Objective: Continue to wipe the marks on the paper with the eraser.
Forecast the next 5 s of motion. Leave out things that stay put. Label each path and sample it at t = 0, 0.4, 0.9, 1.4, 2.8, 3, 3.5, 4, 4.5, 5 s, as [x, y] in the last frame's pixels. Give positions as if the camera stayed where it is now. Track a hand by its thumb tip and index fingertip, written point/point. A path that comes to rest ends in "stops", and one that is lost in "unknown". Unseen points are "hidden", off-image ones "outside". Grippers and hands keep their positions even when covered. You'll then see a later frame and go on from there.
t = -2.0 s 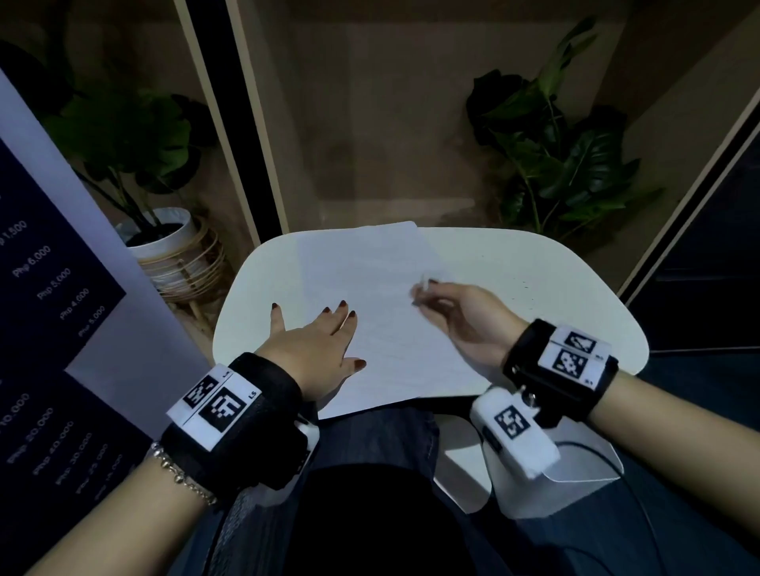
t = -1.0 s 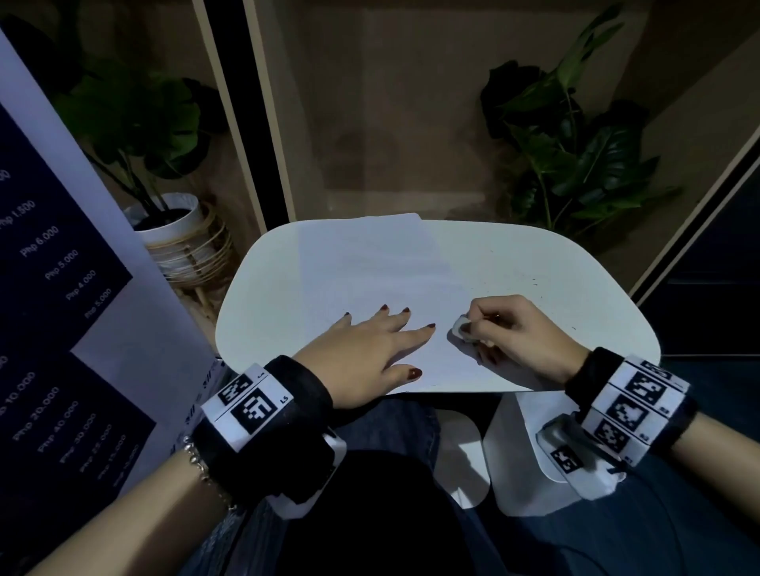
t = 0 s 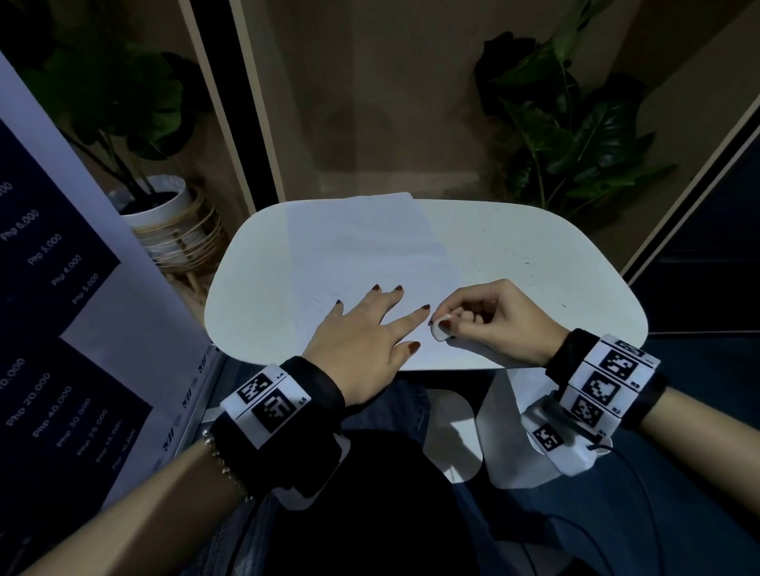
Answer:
small white eraser: [441, 329] [437, 319] [441, 331] [443, 324] [450, 316] [458, 335] [444, 307] [463, 337] [428, 326] [437, 341]
right hand: [443, 323]/[436, 326] [443, 314]/[436, 318] [449, 323]/[437, 324] [448, 315]/[438, 319] [458, 312]/[449, 311] [458, 325]/[448, 324] [450, 301]/[445, 302] [460, 328]/[451, 325] [431, 322]/[425, 318] [441, 335]/[431, 335]

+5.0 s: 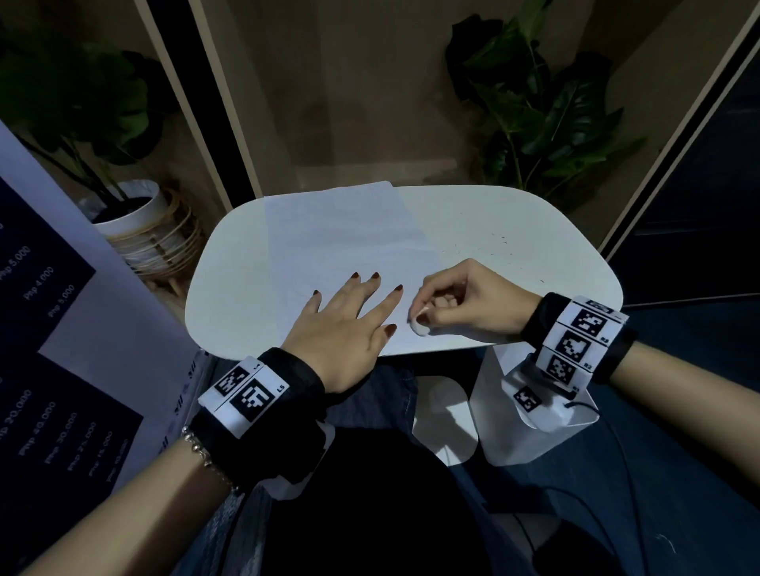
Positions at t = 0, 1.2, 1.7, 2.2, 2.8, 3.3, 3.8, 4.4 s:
small white eraser: [420, 324] [419, 322] [425, 321] [454, 298] [434, 310] [446, 305] [434, 299] [433, 270]
left hand: [388, 320]/[400, 280] [387, 319]/[399, 280] [388, 322]/[405, 287] [388, 324]/[405, 287] [388, 323]/[404, 286] [388, 324]/[404, 287] [388, 328]/[385, 280] [388, 331]/[377, 284]
right hand: [424, 318]/[413, 319] [418, 327]/[414, 325] [425, 320]/[421, 318] [454, 301]/[446, 303] [433, 315]/[431, 317] [443, 312]/[442, 312] [432, 287]/[432, 301] [436, 265]/[439, 273]

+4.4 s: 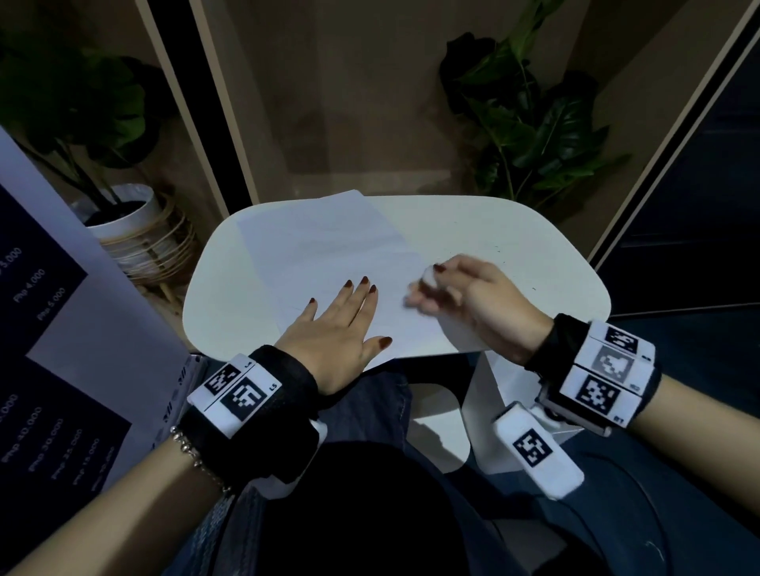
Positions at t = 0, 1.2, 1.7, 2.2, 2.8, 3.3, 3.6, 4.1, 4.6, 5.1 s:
small white eraser: [430, 277] [414, 312] [433, 271] [434, 302] [436, 292] [433, 294] [424, 301] [407, 323] [415, 309] [421, 299]
white sheet of paper: [340, 278] [325, 275] [328, 278] [324, 275] [320, 273] stops
left hand: [385, 336]/[374, 290] [380, 319]/[382, 277] [373, 353]/[390, 294] [394, 333]/[396, 282] [384, 347]/[412, 297] [380, 351]/[406, 297] [381, 356]/[406, 299] stops
right hand: [433, 272]/[435, 279] [419, 304]/[421, 318] [437, 264]/[435, 278] [435, 299]/[435, 307] [436, 294]/[435, 290] [438, 293]/[430, 288] [422, 303]/[418, 301] [411, 326]/[405, 327] [421, 308]/[413, 310] [424, 297]/[420, 299]

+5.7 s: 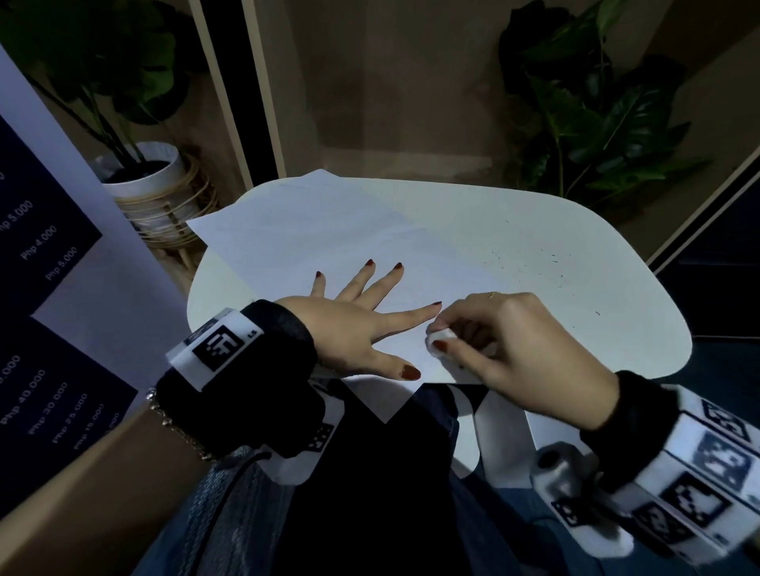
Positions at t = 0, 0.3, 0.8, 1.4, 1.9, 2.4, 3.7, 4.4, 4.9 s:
small white eraser: [439, 342] [454, 324] [438, 340] [462, 311] [446, 321] [460, 311] [429, 330] [446, 312] [420, 331]
left hand: [417, 376]/[440, 306] [416, 375]/[439, 305] [413, 377]/[436, 306] [415, 377]/[437, 305] [415, 378]/[437, 304] [411, 355]/[433, 298] [420, 373]/[430, 296] stops
right hand: [439, 340]/[437, 343] [443, 322]/[451, 330] [431, 339]/[437, 345] [450, 306]/[462, 313] [435, 317]/[447, 323] [450, 310]/[464, 320] [420, 331]/[434, 335] [434, 309]/[449, 318] [415, 330]/[432, 337]

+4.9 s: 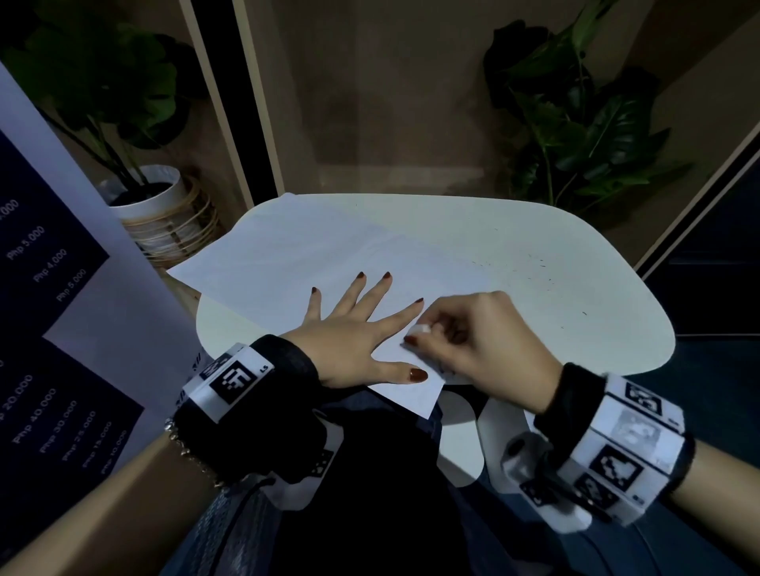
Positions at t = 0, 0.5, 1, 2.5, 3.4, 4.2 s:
small white eraser: [417, 336] [458, 302] [441, 311] [430, 289] [387, 295] [390, 281]
white sheet of paper: [338, 291] [327, 298] stops
left hand: [422, 377]/[426, 302] [405, 360]/[413, 298] [402, 367]/[414, 302] [381, 327]/[374, 268] [384, 351]/[377, 273] [384, 350]/[366, 267]
right hand: [412, 335]/[428, 341] [449, 300]/[464, 311] [435, 310]/[444, 317] [425, 290]/[432, 291] [383, 295]/[385, 296] [385, 278]/[388, 278]

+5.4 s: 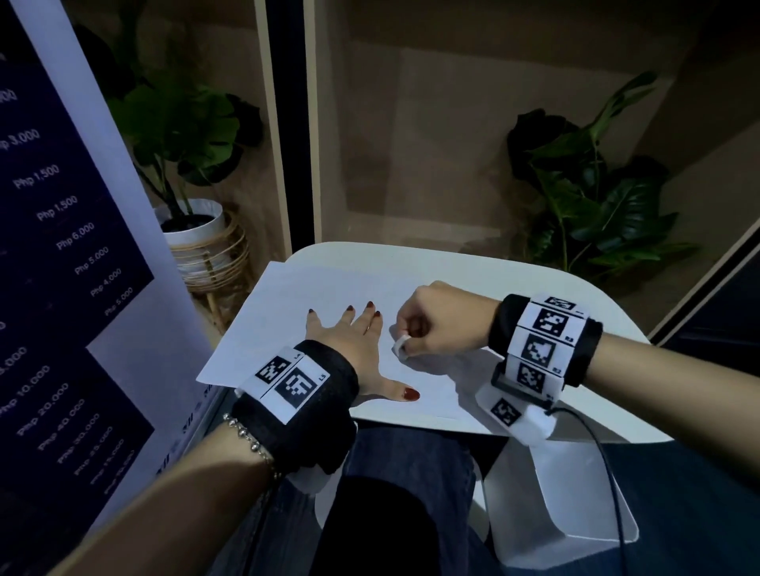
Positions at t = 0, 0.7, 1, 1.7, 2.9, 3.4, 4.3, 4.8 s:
small white eraser: [401, 347] [407, 351] [425, 303] [429, 326] [407, 374] [423, 373] [422, 379] [434, 360]
left hand: [414, 392]/[376, 311] [415, 391]/[375, 308] [412, 389]/[375, 310] [413, 390]/[375, 310] [409, 399]/[408, 327] [419, 399]/[416, 331] stops
right hand: [398, 351]/[411, 351] [404, 352]/[415, 354] [419, 310]/[426, 308] [428, 328]/[428, 322] [408, 364]/[418, 372] [426, 366]/[431, 373] [418, 379]/[429, 381] [429, 363]/[439, 368]

